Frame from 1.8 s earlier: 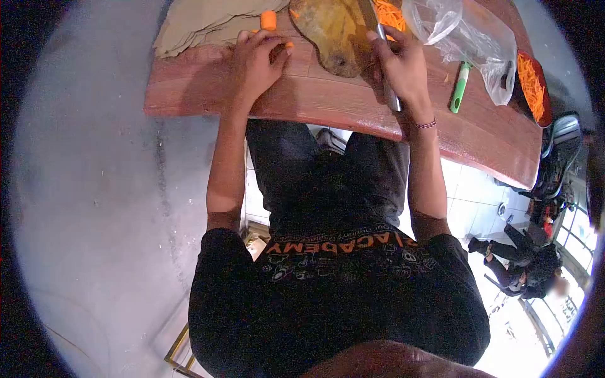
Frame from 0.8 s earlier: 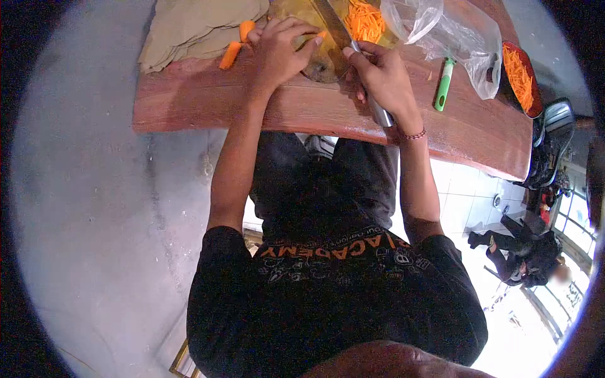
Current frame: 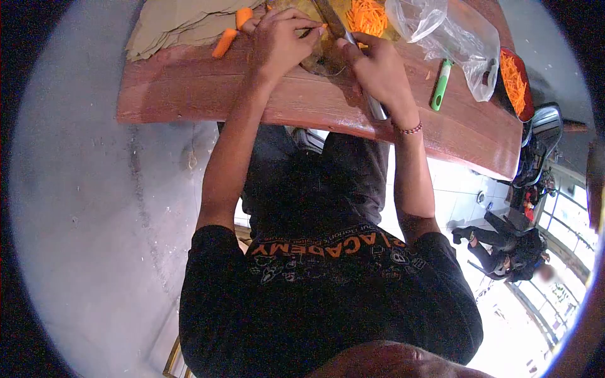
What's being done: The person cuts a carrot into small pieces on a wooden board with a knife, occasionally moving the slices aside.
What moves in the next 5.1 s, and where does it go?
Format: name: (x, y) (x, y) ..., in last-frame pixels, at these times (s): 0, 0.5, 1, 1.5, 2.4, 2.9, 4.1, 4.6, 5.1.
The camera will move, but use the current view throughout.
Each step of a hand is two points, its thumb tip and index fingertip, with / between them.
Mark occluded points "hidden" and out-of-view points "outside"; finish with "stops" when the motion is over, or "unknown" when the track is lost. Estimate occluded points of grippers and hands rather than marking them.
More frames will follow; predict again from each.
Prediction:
kitchen knife with silver handle: (343, 34) (342, 34) (341, 34) (339, 33) (335, 34) (338, 34) (332, 37) (328, 26) (329, 30)
left hand: (319, 29)/(313, 23) (320, 31)/(313, 26) (320, 31)/(313, 26) (320, 30)/(310, 26) (320, 30)/(309, 27) (321, 30)/(311, 27) (311, 37)/(313, 29) (311, 47)/(316, 37) (313, 47)/(314, 35)
right hand: (342, 42)/(347, 48) (343, 41)/(345, 52) (340, 43)/(342, 54) (337, 38)/(342, 51) (335, 39)/(340, 48) (337, 38)/(337, 47) (329, 47)/(333, 53) (323, 31)/(332, 38) (330, 42)/(333, 47)

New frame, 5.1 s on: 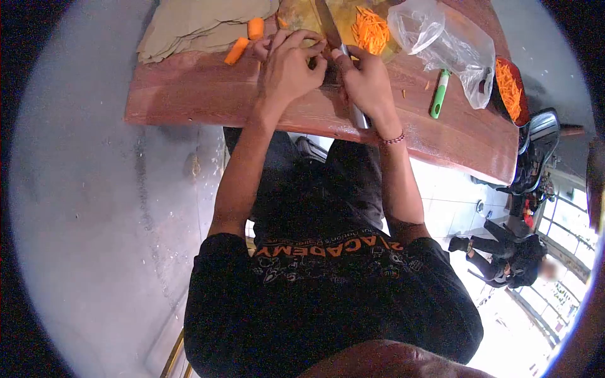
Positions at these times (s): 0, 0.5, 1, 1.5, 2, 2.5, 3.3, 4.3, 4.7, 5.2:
kitchen knife with silver handle: (337, 43) (355, 29) (345, 47) (364, 20) (364, 26) (360, 28) (361, 36) (373, 23) stops
left hand: (322, 58)/(322, 47) (323, 59)/(328, 47) (277, 48)/(282, 30) (244, 36)/(248, 17) (271, 33)/(270, 9) (368, 37)/(355, 9) (372, 34)/(371, 19) outside (273, 23)/(274, 14) (276, 18)/(279, 14)
right hand: (338, 53)/(340, 59) (353, 37)/(357, 43) (342, 55)/(341, 68) (362, 26)/(370, 16) (361, 43)/(373, 20) (362, 44)/(387, 7) (365, 42)/(394, 7) (373, 43)/(406, 13) (371, 38)/(406, 12) (369, 37)/(409, 11)

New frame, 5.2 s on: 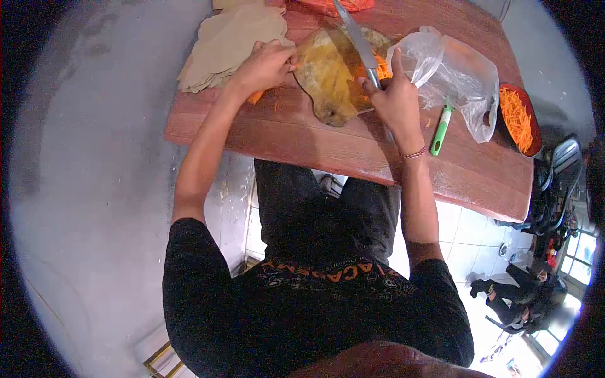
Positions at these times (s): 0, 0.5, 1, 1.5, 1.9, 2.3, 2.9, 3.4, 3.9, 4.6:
kitchen knife with silver handle: (370, 66) (365, 67) (361, 68) (366, 66) (357, 71) (343, 87) (338, 92) (334, 90) (341, 89) (341, 83)
thick carrot chunk: (275, 74) (275, 74) (274, 74) (332, 78) (324, 77) (328, 77) (327, 77) (327, 75) (328, 70) (321, 74)

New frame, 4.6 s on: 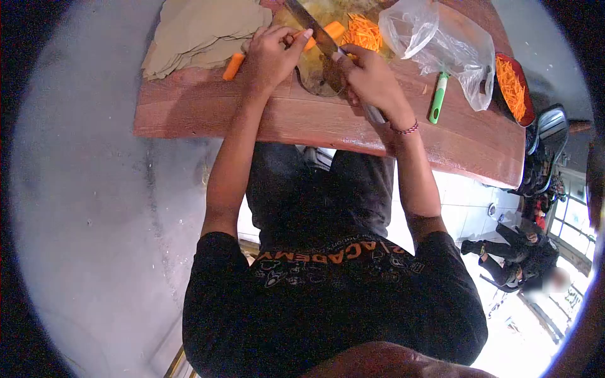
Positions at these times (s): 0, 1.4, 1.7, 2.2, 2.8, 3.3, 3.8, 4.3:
left hand: (311, 38)/(297, 32) (310, 57)/(303, 37) (311, 61)/(303, 39) (315, 59)/(301, 42) (316, 63)/(299, 44) (315, 61)/(301, 46) stops
right hand: (334, 57)/(336, 61) (340, 56)/(340, 57) (339, 54)/(339, 57) (340, 57)/(343, 63) (333, 69)/(340, 65) (331, 47)/(336, 47) (336, 56)/(338, 56) (339, 57)/(339, 56)

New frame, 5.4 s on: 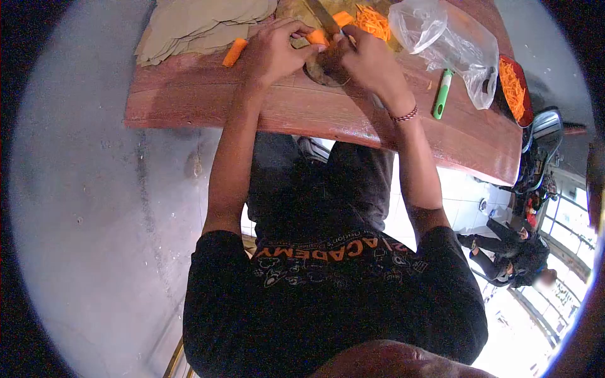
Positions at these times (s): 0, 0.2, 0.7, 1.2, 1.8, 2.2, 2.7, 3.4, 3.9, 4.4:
right hand: (336, 41)/(344, 38) (342, 44)/(345, 41) (341, 52)/(343, 46) (347, 40)/(352, 35) (343, 52)/(346, 48) (340, 44)/(345, 45) (341, 49)/(345, 47) (335, 49)/(340, 41) (341, 38)/(347, 41) (339, 49)/(343, 47)

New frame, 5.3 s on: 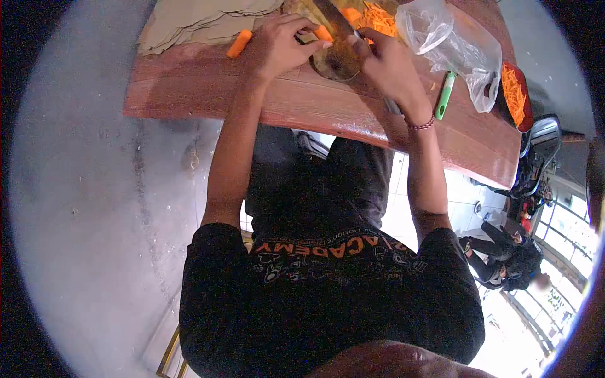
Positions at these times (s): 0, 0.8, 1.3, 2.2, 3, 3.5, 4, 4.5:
kitchen knife with silver handle: (350, 34) (342, 39) (338, 38) (344, 42) (344, 42) (346, 38) (343, 42) (338, 37)
right hand: (352, 38)/(358, 36) (347, 45)/(351, 46) (343, 47)/(347, 47) (348, 48)/(351, 45) (345, 47)/(352, 49) (353, 43)/(355, 43) (347, 49)/(350, 45) (342, 44)/(347, 43)

